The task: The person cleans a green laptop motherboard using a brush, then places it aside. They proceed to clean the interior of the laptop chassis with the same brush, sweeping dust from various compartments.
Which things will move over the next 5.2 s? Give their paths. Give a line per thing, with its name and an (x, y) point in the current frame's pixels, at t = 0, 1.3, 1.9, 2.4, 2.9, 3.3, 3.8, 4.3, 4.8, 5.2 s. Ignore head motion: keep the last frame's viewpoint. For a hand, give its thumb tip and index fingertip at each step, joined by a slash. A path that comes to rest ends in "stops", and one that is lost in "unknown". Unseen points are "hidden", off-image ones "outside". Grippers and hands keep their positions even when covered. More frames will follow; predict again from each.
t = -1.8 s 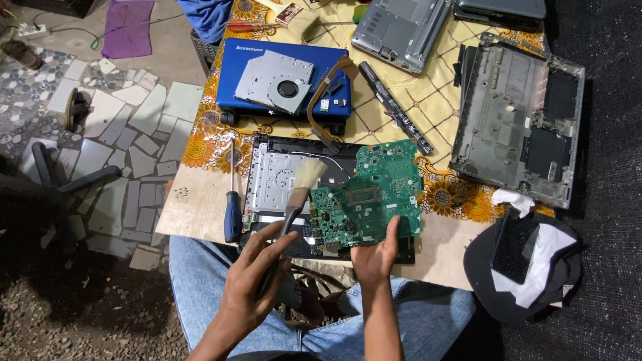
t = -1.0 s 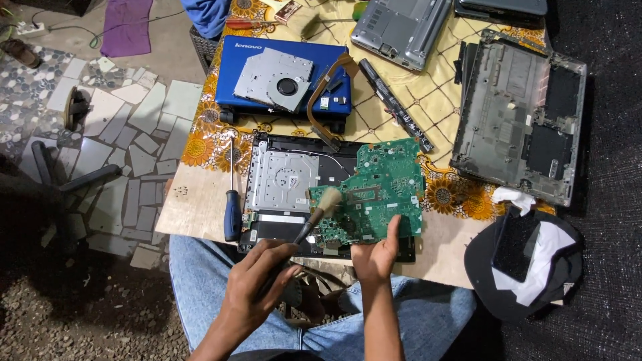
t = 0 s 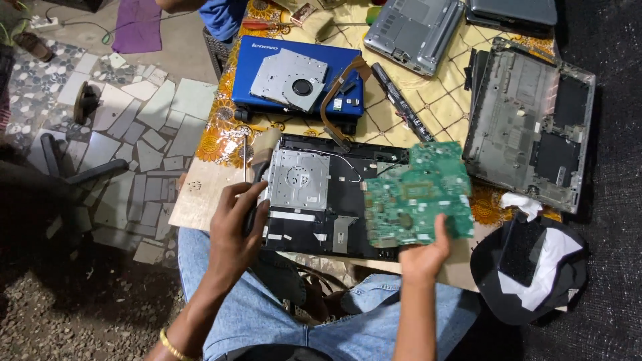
green laptop motherboard: (421, 197) (424, 209) stops
black-handled paint brush: (259, 170) (328, 206) (230, 177) (320, 168) (337, 176) (309, 168) (340, 118) (324, 138) (263, 110) (246, 114)
copper heat pipe heatsink: (334, 90) (334, 90) (334, 90) (334, 90) (334, 90) (334, 90) (346, 86) (339, 85) (289, 67) (280, 68)
left hand: (266, 204)/(268, 185) (321, 234)/(333, 213) (229, 190)/(230, 177) (333, 181)/(339, 166) (333, 197)/(338, 177) (308, 171)/(309, 163) (349, 128)/(355, 119) (343, 98)/(346, 94) (279, 74)/(272, 67) (257, 75)/(258, 75)
right hand: (446, 219)/(437, 209) (458, 229)/(452, 226) (460, 234)/(448, 231) (456, 225)/(448, 223) (455, 220)/(459, 222) (456, 219)/(458, 222) (455, 228)/(441, 226) (456, 226)/(445, 224) (456, 227)/(445, 224) (453, 218)/(456, 222)

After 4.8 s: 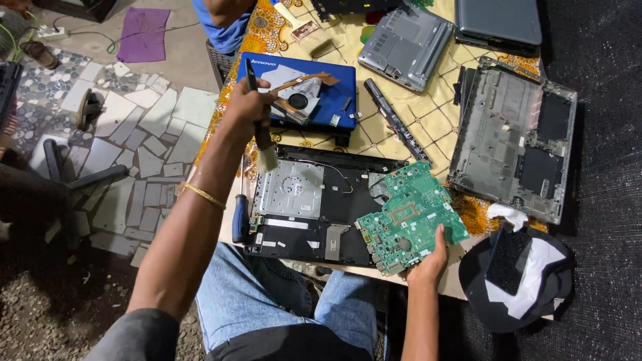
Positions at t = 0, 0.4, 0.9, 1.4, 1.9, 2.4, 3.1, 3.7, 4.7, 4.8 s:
green laptop motherboard: (409, 217) (410, 218) (409, 218) (409, 217) (410, 219) (411, 219) (420, 220) (423, 222) (487, 164) (486, 163)
black-handled paint brush: (260, 125) (244, 128) (331, 112) (339, 133) (334, 134) (291, 164) (351, 232) (289, 225) (293, 211) (296, 206)
left hand: (275, 92)/(270, 85) (255, 92)/(256, 92) (329, 123)/(339, 117) (341, 140)/(354, 105) (331, 141)/(343, 118) (310, 162)/(309, 163) (346, 237)/(352, 234) (282, 244)/(288, 226) (284, 229)/(290, 211) (291, 225)/(298, 208)
right hand: (446, 238)/(436, 235) (441, 230)/(446, 234) (440, 229)/(447, 232) (445, 239)/(435, 235) (446, 241)/(435, 238) (450, 243)/(439, 238) (454, 235)/(444, 228) (462, 238)/(460, 236) (498, 185)/(475, 198) (500, 190)/(471, 197)

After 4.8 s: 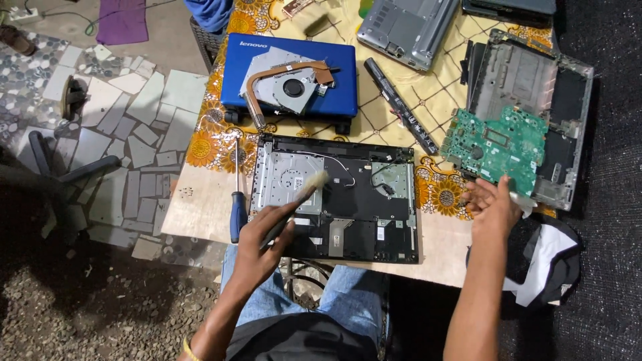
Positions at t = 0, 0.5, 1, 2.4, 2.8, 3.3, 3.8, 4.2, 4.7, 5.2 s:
black-handled paint brush: (296, 203) (354, 172) (380, 166) (332, 138) (304, 142) (323, 154) (377, 153) (393, 165) (401, 172) (400, 210)
left hand: (291, 223)/(298, 204) (356, 198)/(362, 177) (387, 175)/(391, 164) (331, 147)/(322, 147) (305, 146)/(305, 148) (325, 163)/(316, 157) (391, 156)/(390, 153) (397, 164)/(402, 166) (401, 178)/(406, 176) (399, 201)/(396, 209)
right hand: (510, 175)/(479, 182) (425, 180)/(423, 180) (420, 179)/(421, 182) (421, 184)/(424, 188) (420, 183)/(424, 187) (420, 183)/(424, 187) (424, 181)/(425, 186) (425, 181)/(423, 186) (422, 181)/(422, 187) (430, 177)/(422, 189)

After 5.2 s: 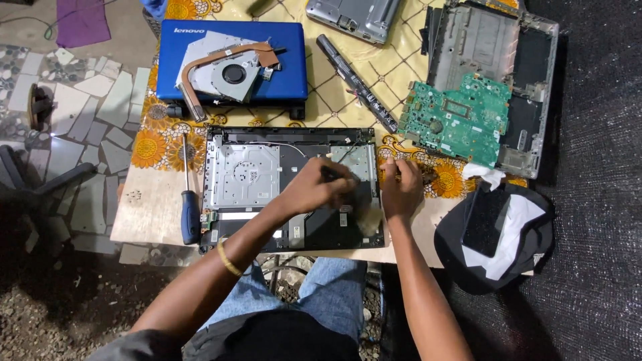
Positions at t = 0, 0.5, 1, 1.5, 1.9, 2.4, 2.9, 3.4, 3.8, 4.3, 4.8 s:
black-handled paint brush: (353, 199) (237, 262) (231, 265) (235, 268) (236, 270) (228, 269) (237, 266) stops
thin black laptop cable: (343, 168) (343, 168) (358, 157) (332, 118) (327, 119) (322, 116) (327, 111) (332, 114) stops
left hand: (350, 189)/(349, 197) (241, 209)/(244, 244) (230, 227)/(235, 254) (232, 232)/(238, 256) (236, 236)/(237, 261) (231, 235)/(221, 262) (237, 235)/(236, 261) stops
right hand: (390, 160)/(385, 172) (368, 167)/(375, 164) (367, 157)/(370, 156) (339, 117)/(345, 98) (357, 139)/(352, 118) (327, 122)/(332, 107) (333, 117)/(337, 117) (311, 150)/(317, 139) (309, 162)/(309, 158) (352, 120)/(353, 118) (309, 142)/(306, 137)

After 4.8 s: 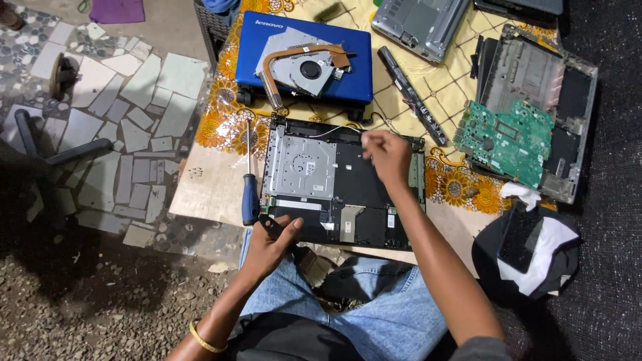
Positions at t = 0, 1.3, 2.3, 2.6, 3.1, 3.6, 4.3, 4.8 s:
black-handled paint brush: (296, 249) (299, 247) (411, 169) (427, 178) (419, 153) (426, 156) (417, 195) (363, 212)
left hand: (299, 220)/(296, 246) (297, 219)/(298, 239) (417, 185)/(423, 177) (440, 173)/(435, 180) (444, 145)/(435, 159) (441, 160)/(442, 157) (438, 187)/(426, 206) (352, 220)/(351, 223)
right hand: (367, 142)/(364, 137) (388, 161)/(388, 156) (459, 166)/(444, 177) (459, 169)/(439, 179) (466, 171)/(443, 179) (466, 168)/(442, 180) (450, 168)/(441, 177) (412, 188)/(428, 169)

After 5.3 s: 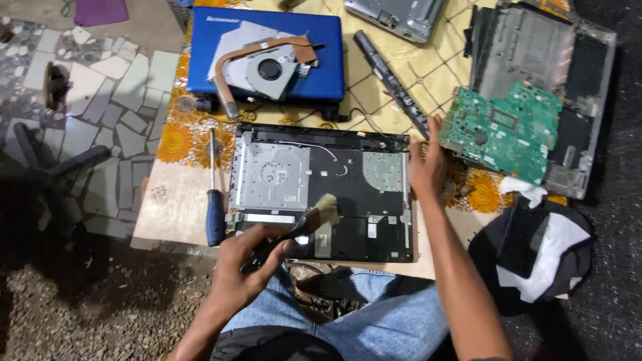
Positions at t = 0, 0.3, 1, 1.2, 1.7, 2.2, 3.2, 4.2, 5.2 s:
black-handled paint brush: (298, 227) (295, 230) (341, 224) (353, 223) (372, 239) (379, 208) (306, 270) (322, 231) (311, 226)
long black laptop battery: (394, 85) (395, 94) (401, 104) stops
left hand: (287, 248)/(289, 242) (280, 251)/(284, 242) (330, 252)/(335, 236) (353, 243)/(357, 231) (381, 243)/(383, 243) (379, 220)/(386, 214) (290, 267)/(295, 264) (325, 266)/(332, 255) (303, 238)/(311, 228)
right hand: (415, 137)/(431, 116) (415, 144)/(422, 126) (403, 167)/(409, 153) (405, 164)/(411, 151) (409, 162)/(409, 150) (414, 162)/(411, 151) (415, 164)/(410, 156) stops

